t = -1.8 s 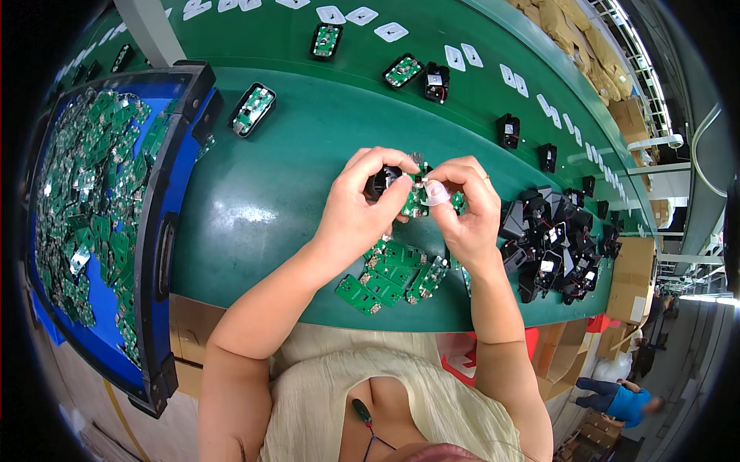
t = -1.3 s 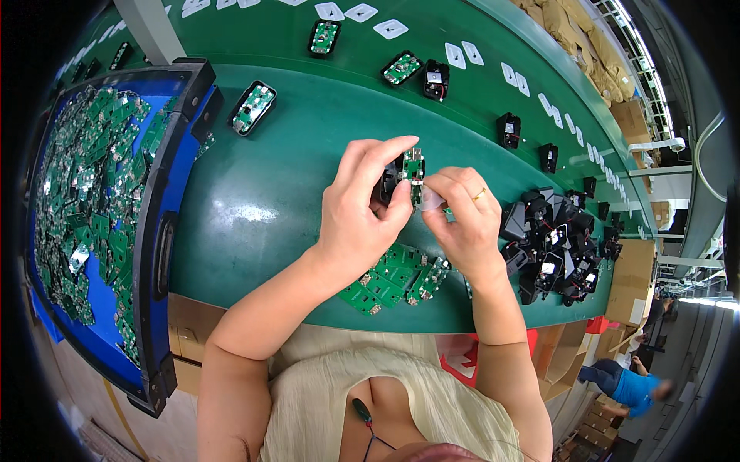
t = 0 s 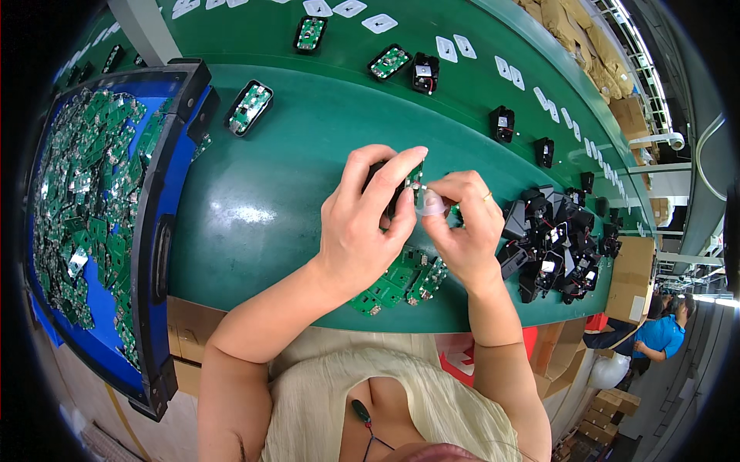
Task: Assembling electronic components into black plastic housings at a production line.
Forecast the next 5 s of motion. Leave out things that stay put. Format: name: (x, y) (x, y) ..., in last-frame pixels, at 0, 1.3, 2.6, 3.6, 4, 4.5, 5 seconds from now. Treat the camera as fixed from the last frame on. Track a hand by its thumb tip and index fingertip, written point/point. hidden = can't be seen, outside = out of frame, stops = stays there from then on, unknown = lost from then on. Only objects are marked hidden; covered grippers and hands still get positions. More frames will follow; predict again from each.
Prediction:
black plastic housing: (385, 185) (398, 183) (399, 177) (425, 184) (427, 187) (415, 192) (433, 116)
green circuit board: (414, 182) (426, 182) (418, 197) (434, 190) (440, 184) (415, 188) (437, 115)
left hand: (403, 189)/(423, 148) (410, 189)/(398, 137) (404, 180)/(408, 173) (416, 186)/(421, 162) (424, 198)/(420, 165) (409, 186)/(406, 167) (412, 177)/(388, 135)
right hand: (427, 198)/(434, 191) (428, 206)/(446, 164) (435, 209)/(444, 187) (431, 197)/(438, 193) (432, 200)/(435, 193) (406, 206)/(416, 165) (450, 126)/(437, 97)

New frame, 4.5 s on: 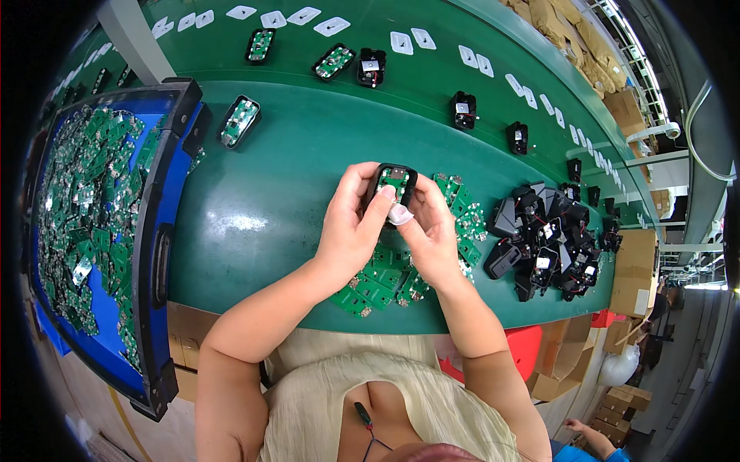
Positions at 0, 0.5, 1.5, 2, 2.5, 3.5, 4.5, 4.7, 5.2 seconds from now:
black plastic housing: (393, 193) (414, 119) (377, 68) stops
green circuit board: (393, 188) (418, 118) (377, 67) stops
black plastic housing: (370, 67) (370, 67) (362, 166) (379, 186) (380, 188) (381, 189) (374, 195) (377, 199) (371, 189)
green circuit board: (445, 188) (445, 188) (445, 188) (448, 184) (447, 186) (407, 188) (396, 195) (403, 194) (396, 191)
left hand: (392, 189)/(390, 170) (395, 180)/(371, 141) (376, 168)/(357, 129) (384, 171)/(380, 165) (386, 172)/(380, 168) (400, 180)/(394, 166) (393, 187)/(399, 177) (400, 191)/(401, 181) (398, 188)/(394, 181)
right hand: (391, 208)/(400, 168) (434, 129)/(419, 101) (392, 147)/(389, 133) (445, 203)/(457, 195) (452, 201)/(439, 210) (429, 205)/(422, 208) (418, 191)/(431, 175) (425, 194)/(423, 152) (412, 196)/(415, 183)

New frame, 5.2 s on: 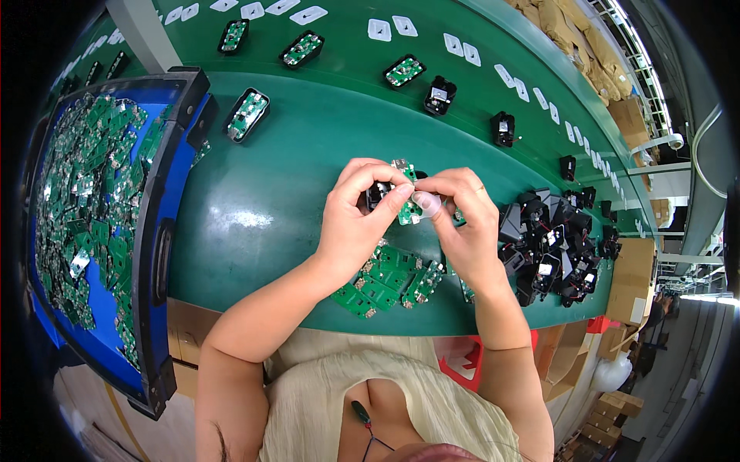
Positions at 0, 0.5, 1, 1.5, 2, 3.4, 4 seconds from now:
black plastic housing: (385, 192) (389, 189) (388, 195) (387, 194) (394, 193) (372, 185) (360, 168)
green circuit board: (406, 193) (409, 195) (408, 186) (408, 186) (417, 190) (386, 202) (376, 183)
left hand: (407, 190)/(403, 182) (403, 192)/(407, 166) (401, 196)/(405, 154) (403, 193)/(405, 155) (406, 196)/(408, 160) (381, 184)/(384, 171) (369, 162)/(369, 150)
right hand: (421, 198)/(425, 186) (429, 196)/(434, 187) (426, 212)/(426, 192) (425, 213)/(423, 191) (424, 192)/(421, 177) (512, 249)/(559, 177) unknown

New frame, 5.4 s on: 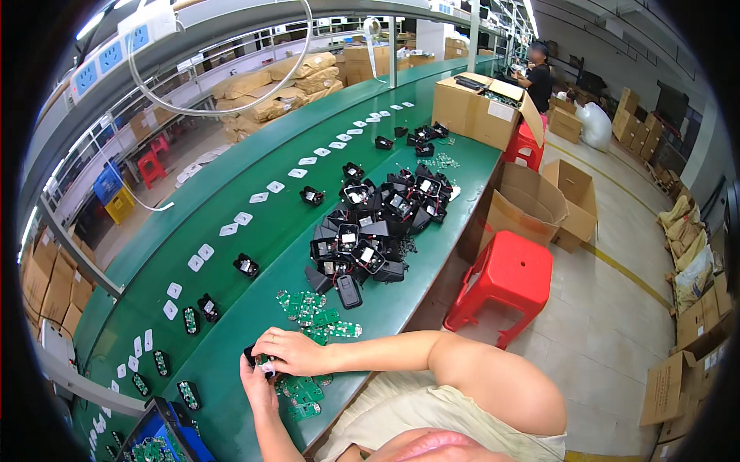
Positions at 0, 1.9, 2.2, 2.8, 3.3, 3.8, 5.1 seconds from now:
black plastic housing: (257, 359) (263, 345) (256, 345) (261, 348) (244, 355) (235, 357) (240, 353)
green circuit board: (265, 365) (258, 339) (252, 341) (256, 348) (244, 346) (235, 353) (243, 351)
left hand: (261, 356)/(256, 343) (259, 333)/(257, 323) (260, 331)/(255, 328) (258, 331)/(262, 330) (246, 336)/(243, 335) (244, 350)/(234, 341) (252, 349)/(245, 338)
right hand: (268, 367)/(255, 351) (270, 329)/(266, 327) (262, 333)/(259, 331) (263, 337)/(263, 333) (264, 333)/(257, 318) (259, 353)/(245, 332) (268, 342)/(259, 343)

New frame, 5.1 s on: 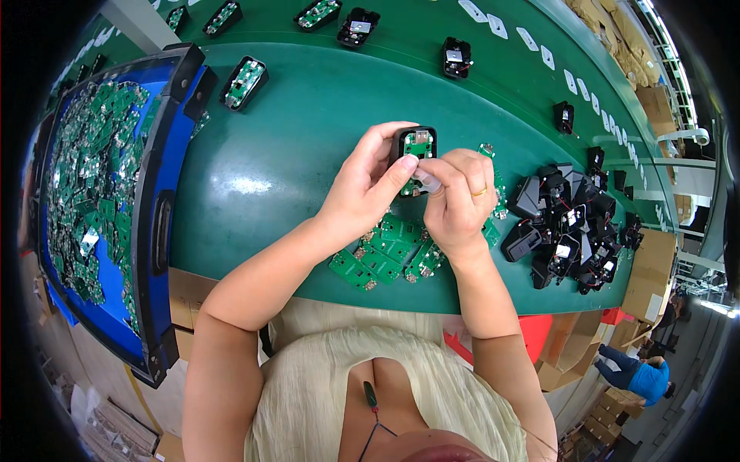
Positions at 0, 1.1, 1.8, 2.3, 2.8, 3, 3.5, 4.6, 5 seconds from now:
black plastic housing: (414, 156) (406, 157) (394, 159) (393, 147) (511, 87) (505, 83) (468, 60) stops
green circuit board: (416, 156) (406, 156) (394, 157) (393, 146) (510, 86) (505, 82) (469, 59) stops
black plastic housing: (357, 28) (357, 28) (357, 28) (357, 28) (357, 28) (357, 28) (362, 62) (404, 150) (388, 137)
green circuit board: (487, 156) (487, 156) (487, 156) (487, 156) (487, 156) (487, 156) (487, 156) (491, 140) (420, 155)
left hand: (415, 157)/(416, 128) (410, 152)/(411, 126) (405, 149)/(405, 129) (400, 142)/(401, 115) (410, 150)/(391, 105) (402, 147)/(384, 106) (367, 111)/(340, 68) (407, 141)/(409, 135) (388, 135)/(387, 120)
right hand: (430, 169)/(429, 162) (409, 170)/(423, 132) (401, 176)/(412, 131) (412, 164)/(424, 121) (508, 76)/(497, 60) (431, 7)/outside (371, 46)/(358, 38) (498, 161)/(498, 144) (439, 165)/(442, 146)

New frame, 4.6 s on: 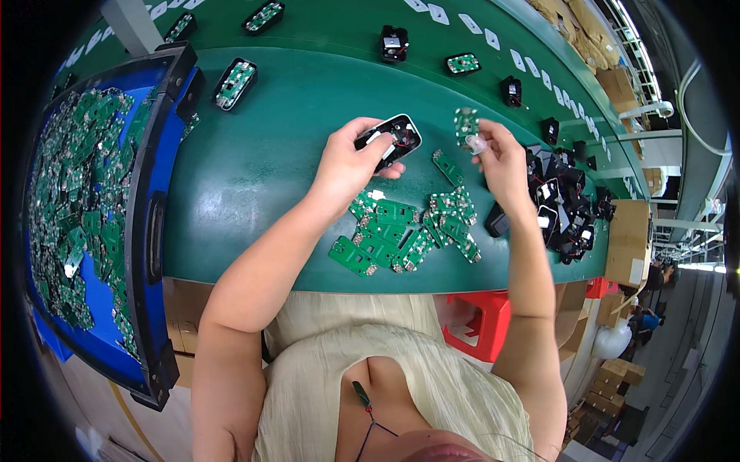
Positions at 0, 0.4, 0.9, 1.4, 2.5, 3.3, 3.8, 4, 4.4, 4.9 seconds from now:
black plastic housing: (390, 141) (375, 130) (390, 141) (404, 177) (367, 124) (382, 122) (388, 142) (397, 148) (404, 153) (387, 143)
green circuit board: (466, 127) (410, 140) (447, 119) (417, 153) (404, 136) (398, 137) (400, 157) (411, 157) (409, 152) (395, 148)
left hand: (393, 133)/(392, 128) (374, 128)/(372, 115) (389, 130)/(391, 118) (400, 174)/(411, 158) (365, 121)/(365, 109) (390, 132)/(384, 108) (394, 148)/(391, 125) (408, 151)/(407, 136) (416, 153)/(405, 132) (391, 138)/(400, 118)
right hand: (473, 146)/(472, 131) (426, 148)/(426, 133) (443, 133)/(445, 121) (430, 152)/(428, 135) (434, 150)/(424, 154) unknown

